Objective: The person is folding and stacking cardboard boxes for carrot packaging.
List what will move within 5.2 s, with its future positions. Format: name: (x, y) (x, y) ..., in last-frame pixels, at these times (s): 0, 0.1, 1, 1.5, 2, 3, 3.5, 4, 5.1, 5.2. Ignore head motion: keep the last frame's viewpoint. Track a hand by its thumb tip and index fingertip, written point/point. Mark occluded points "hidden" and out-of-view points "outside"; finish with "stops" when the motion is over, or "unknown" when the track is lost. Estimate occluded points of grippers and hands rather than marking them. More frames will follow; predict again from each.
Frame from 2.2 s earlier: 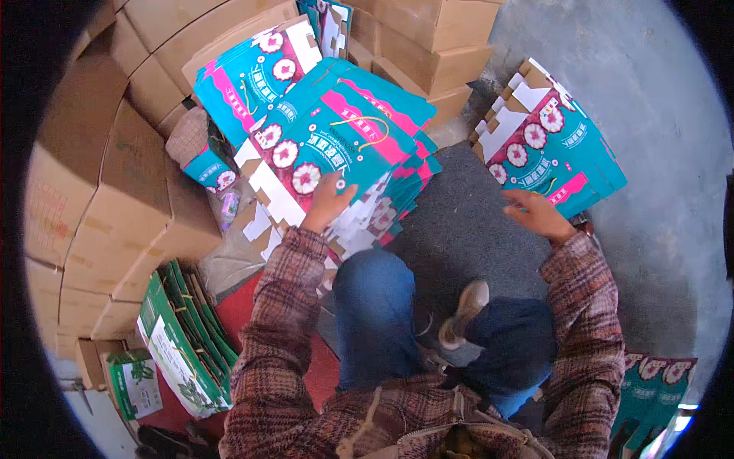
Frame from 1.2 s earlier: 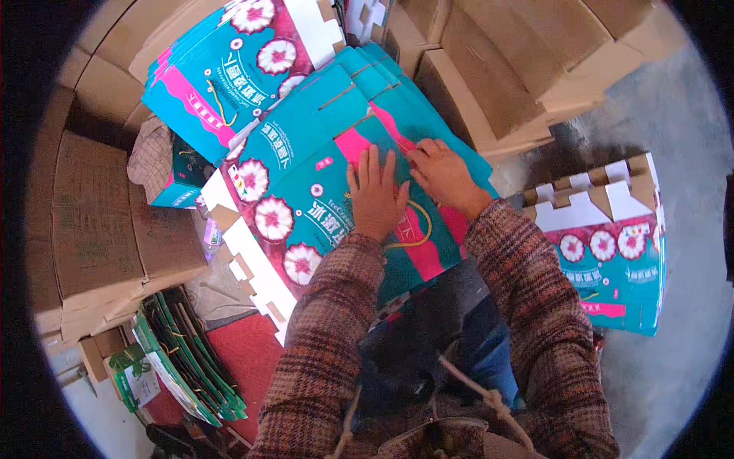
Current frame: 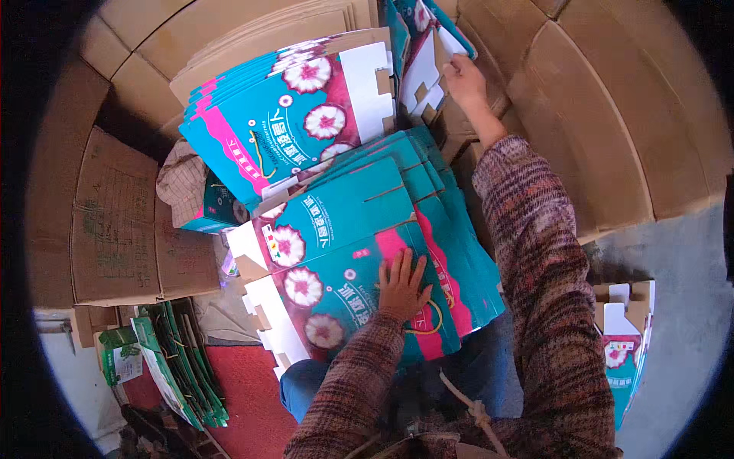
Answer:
teal printed carton with rope handle: (427, 60) (428, 58) (437, 44) (484, 36) (529, 50) hidden hidden hidden (535, 441) (536, 453)
right hand: (442, 60)/(450, 53) (444, 58)/(451, 54) (461, 55)/(469, 67) (543, 40)/(540, 56) (636, 72)/(621, 83) unknown

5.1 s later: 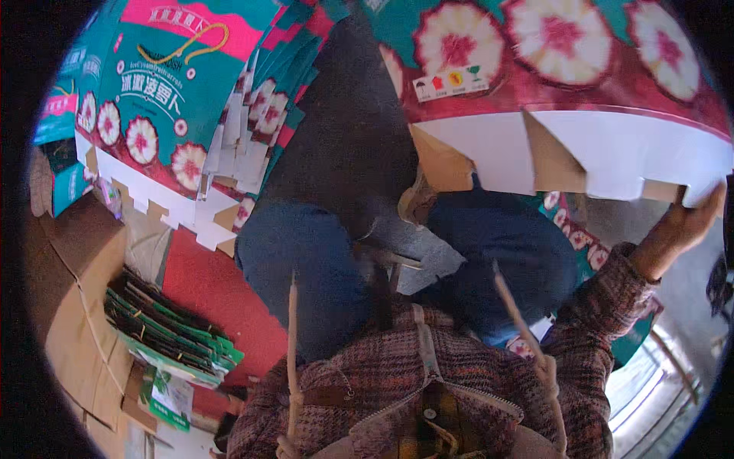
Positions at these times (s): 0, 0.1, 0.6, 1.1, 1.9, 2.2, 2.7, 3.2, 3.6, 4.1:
teal printed carton with rope handle: (550, 86) (569, 101) (591, 170) (583, 233) (517, 233) (519, 248) (517, 242) (527, 219) (546, 223) (555, 238)
left hand: (309, 296)/(307, 293) (301, 293)/(298, 290) (312, 293)/(293, 272) (466, 275)/(477, 247) (449, 264)/(443, 239) (462, 285)/(454, 260) (522, 270)/(514, 214) (501, 199)/(485, 179) (475, 201)/(462, 191) (473, 251)/(433, 275)
right hand: (701, 174)/(714, 172) (713, 214)/(715, 197) (701, 247)/(698, 222) (678, 205)/(666, 184) (616, 191)/(594, 175) (569, 227)/(573, 199) (564, 214)/(570, 187) (587, 221)/(583, 199) (613, 223)/(603, 204) (616, 221)/(609, 205)

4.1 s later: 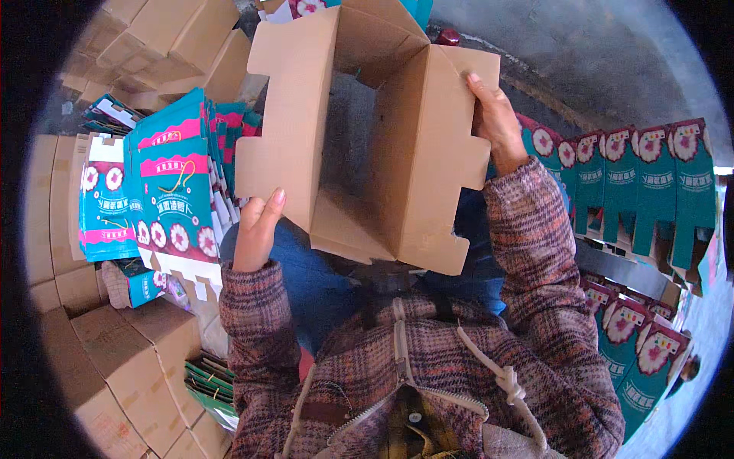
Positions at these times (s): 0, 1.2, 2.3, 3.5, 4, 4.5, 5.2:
teal printed carton with rope handle: (369, 138) (384, 146) (369, 135) (393, 153) (383, 152) (372, 161) (276, 164)
left hand: (278, 187)/(274, 216) (325, 186)/(323, 178) (400, 213)/(389, 182) (412, 219)/(391, 190) (392, 249)/(392, 220) (314, 205)/(313, 186) (165, 298)/(156, 266)
right hand: (472, 70)/(457, 70) (435, 98)/(438, 115) (416, 103)/(420, 113) (434, 97)/(432, 110) (440, 91)/(433, 101) (428, 68)/(428, 87) (416, 78)/(427, 37)

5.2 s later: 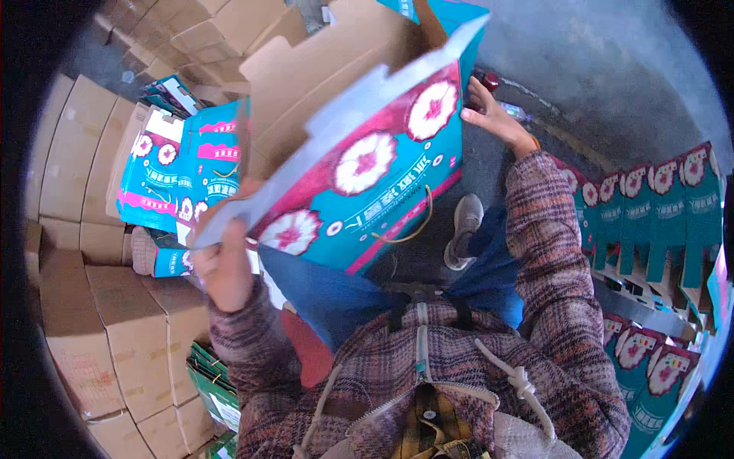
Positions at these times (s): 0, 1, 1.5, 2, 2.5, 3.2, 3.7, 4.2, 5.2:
teal printed carton with rope handle: (356, 149) (313, 178) (250, 162) (253, 221) (273, 104) (237, 31) (189, 38) (169, 50) (160, 87)
left hand: (239, 219)/(239, 193) (240, 257)/(247, 245) (189, 207)/(190, 198) (180, 248)/(181, 233) (196, 222)/(215, 200) (242, 138)/(225, 137) (244, 137)/(231, 132) (243, 144)/(224, 148) (256, 151)/(238, 156)
right hand: (465, 109)/(475, 78) (404, 81)/(416, 60) (428, 164)/(391, 113) (375, 201)/(341, 184) (378, 131)/(379, 110) (266, 14)/(275, 11) (196, 26)/(200, 24) (168, 53)/(174, 54) (167, 93)/(170, 92)

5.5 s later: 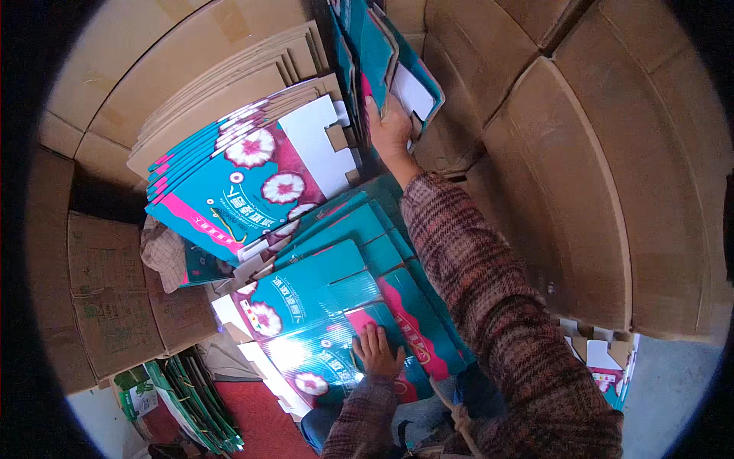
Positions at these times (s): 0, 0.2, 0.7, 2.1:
teal printed carton with rope handle: (372, 55) (371, 58) (390, 45) (374, 31)
left hand: (402, 344)/(379, 325) (401, 344)/(379, 326) (401, 345)/(379, 328) (375, 312)/(351, 296)
right hand: (372, 95)/(377, 93) (371, 106)/(376, 103) (386, 81)/(393, 79) (371, 41)/(380, 37)

